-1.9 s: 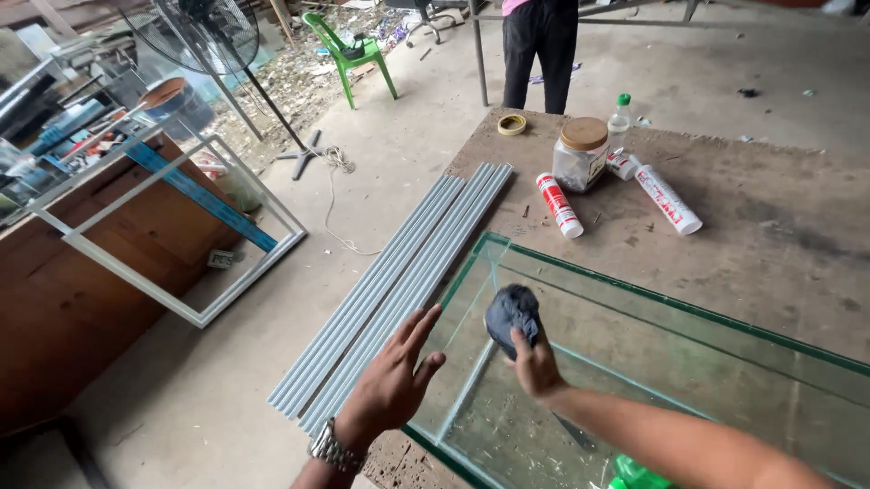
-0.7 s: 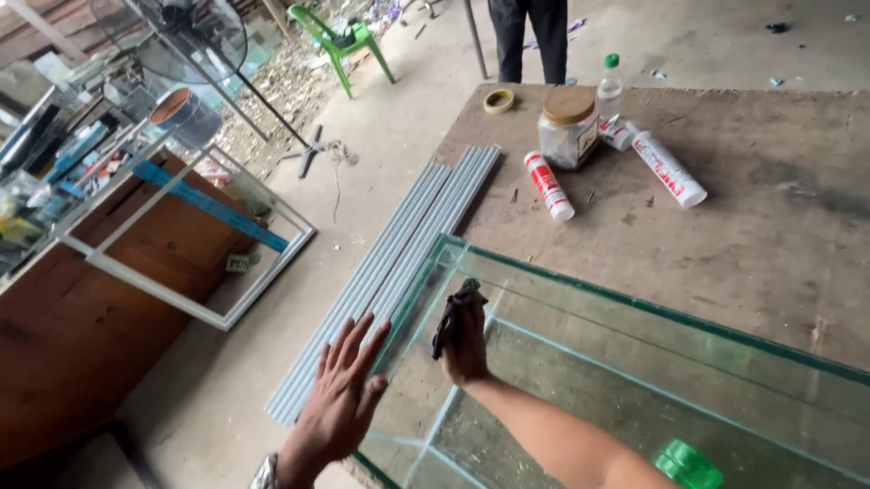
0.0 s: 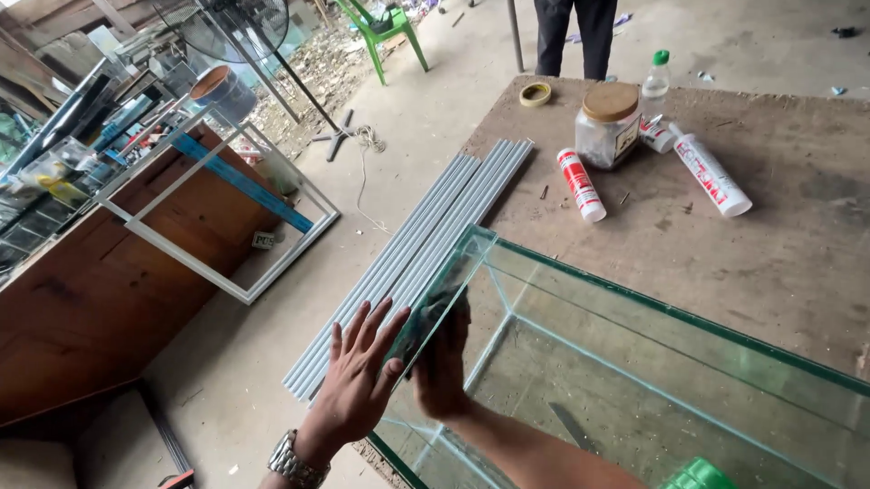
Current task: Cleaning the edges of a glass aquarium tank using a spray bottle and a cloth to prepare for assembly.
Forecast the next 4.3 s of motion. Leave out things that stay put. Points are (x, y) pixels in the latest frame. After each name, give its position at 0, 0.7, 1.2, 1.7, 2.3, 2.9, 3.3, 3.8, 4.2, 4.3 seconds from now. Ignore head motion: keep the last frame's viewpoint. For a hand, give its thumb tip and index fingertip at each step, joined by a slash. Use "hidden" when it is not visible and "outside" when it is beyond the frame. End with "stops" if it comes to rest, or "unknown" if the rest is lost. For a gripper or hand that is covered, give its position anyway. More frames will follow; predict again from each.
dark cleaning cloth: (438, 315) (487, 315) (471, 325) (481, 317) (461, 327) (486, 337) (491, 345) (490, 338) (489, 315) (487, 332)
left hand: (401, 359)/(408, 308) (403, 356)/(410, 307) (404, 352)/(407, 308) (399, 349)/(404, 308) (386, 345)/(400, 320) (392, 344)/(403, 319) (392, 346)/(403, 318) (403, 347)/(401, 309) (412, 347)/(400, 298) (412, 344)/(403, 296)
right hand: (438, 350)/(463, 304) (463, 339)/(473, 319) (438, 342)/(449, 321) (461, 340)/(452, 334) (457, 338)/(462, 307) (485, 335)/(484, 319) (490, 342)/(484, 333) (491, 329)/(494, 314) (490, 311)/(494, 293) (493, 313)/(495, 300)

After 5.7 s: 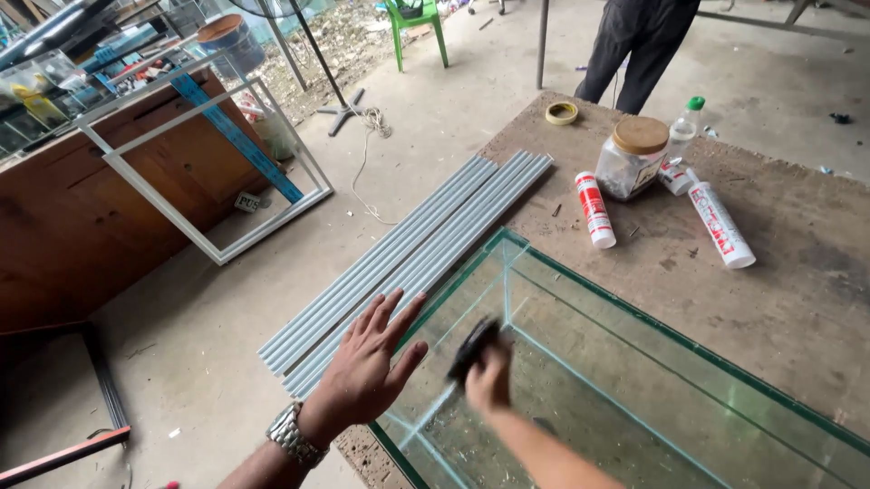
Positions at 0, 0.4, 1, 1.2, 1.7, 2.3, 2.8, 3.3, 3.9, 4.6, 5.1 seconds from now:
dark cleaning cloth: (473, 348) (426, 376) (472, 322) (421, 394) (423, 401) (408, 395) (404, 399) (434, 371) (476, 319) (446, 368) (447, 383)
left hand: (425, 342)/(422, 293) (424, 340)/(419, 291) (427, 341)/(421, 290) (424, 341)/(416, 282) (423, 340)/(411, 282) (426, 341)/(415, 289) (428, 341)/(419, 294) (425, 340)/(410, 285) stops
right hand: (470, 356)/(470, 330) (442, 372)/(446, 347) (462, 338)/(460, 334) (420, 402)/(408, 398) (407, 410)/(413, 388) (408, 394)/(406, 394) (407, 373)/(419, 370) (461, 329)/(460, 333) (455, 321)/(482, 295) (447, 351)/(450, 326) (470, 362)/(468, 364)

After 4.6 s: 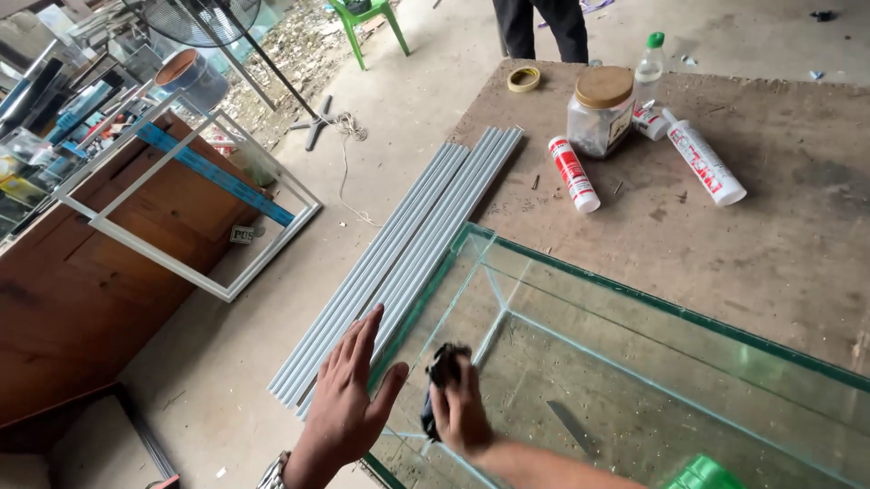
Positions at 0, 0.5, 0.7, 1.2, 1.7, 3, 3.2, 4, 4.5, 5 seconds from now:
dark cleaning cloth: (442, 383) (456, 389) (471, 355) (445, 413) (448, 360) (457, 360) (480, 315) (475, 303) (491, 342) (499, 323)
left hand: (404, 365)/(380, 307) (404, 368)/(381, 311) (404, 366)/(382, 310) (408, 362)/(389, 306) (405, 364)/(383, 306) (410, 369)/(388, 307) (405, 366)/(385, 308) (409, 367)/(391, 311) (408, 364)/(388, 310) (409, 365)/(398, 321)
right hand: (439, 366)/(439, 339) (475, 363)/(475, 365) (461, 350)/(460, 365) (453, 382)/(441, 405) (444, 336)/(461, 311) (449, 373)/(468, 339) (448, 352)/(473, 312) (440, 327)/(457, 289) (490, 319)/(479, 330) (495, 315)/(495, 319)

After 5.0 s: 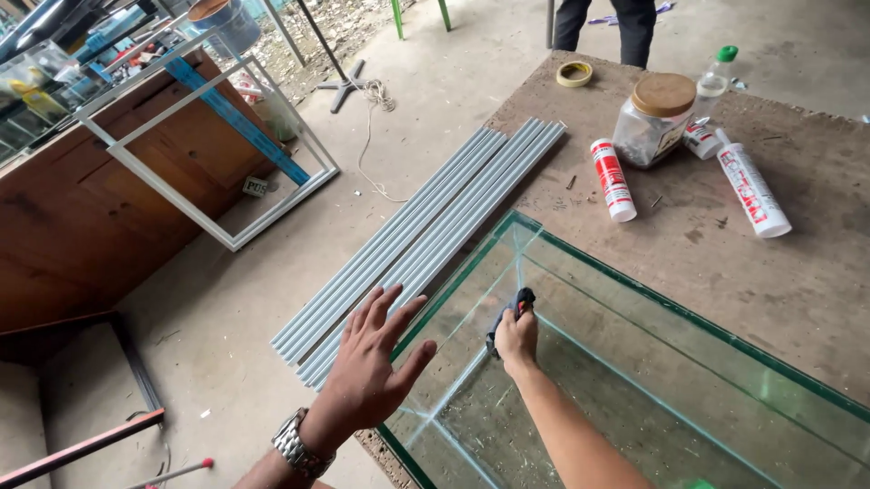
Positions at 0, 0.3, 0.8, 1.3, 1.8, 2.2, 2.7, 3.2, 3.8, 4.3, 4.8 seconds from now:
dark cleaning cloth: (511, 318) (501, 308) (492, 314) (497, 298) (499, 296) (430, 388) (455, 391) (481, 421) (459, 471) (369, 440) (414, 443)
green spray bottle: (696, 485) (696, 485) (696, 485) (696, 485) (696, 485) (696, 485) (696, 485) (696, 485) (696, 485) (696, 485) (707, 448)
left hand: (432, 346)/(423, 300) (437, 346)/(429, 299) (436, 344)/(429, 300) (437, 345)/(429, 300) (436, 349)/(428, 300) (434, 347)/(426, 298) (435, 349)/(423, 299) (432, 348)/(420, 294) (426, 456)/(435, 428) (361, 425)/(360, 411) (347, 414)/(333, 373)
right hand: (509, 309)/(508, 313) (491, 320)/(505, 294) (479, 325)/(496, 294) (471, 333)/(495, 292) (472, 341)/(490, 297) (433, 379)/(431, 356) (455, 414)/(438, 395) (495, 390)/(490, 387) (502, 485)/(468, 404) outside outside/(687, 440)

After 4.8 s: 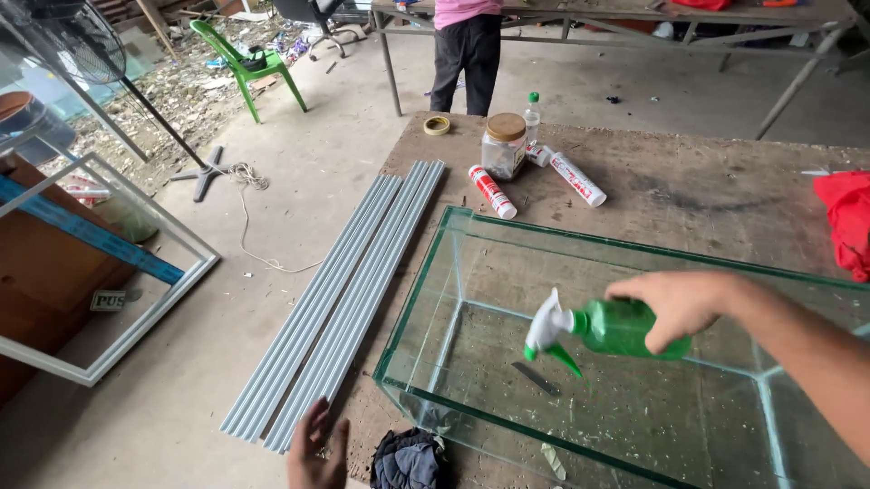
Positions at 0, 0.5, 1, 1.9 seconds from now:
green spray bottle: (618, 329) (393, 402) (367, 441) (419, 407)
left hand: (354, 424)/(326, 396) (255, 393)/(299, 312) (287, 374)/(311, 358) (385, 344)/(388, 353)
right hand: (655, 353)/(607, 316) (397, 361)/(362, 354) (500, 258)/(497, 251) (521, 255)/(517, 248)

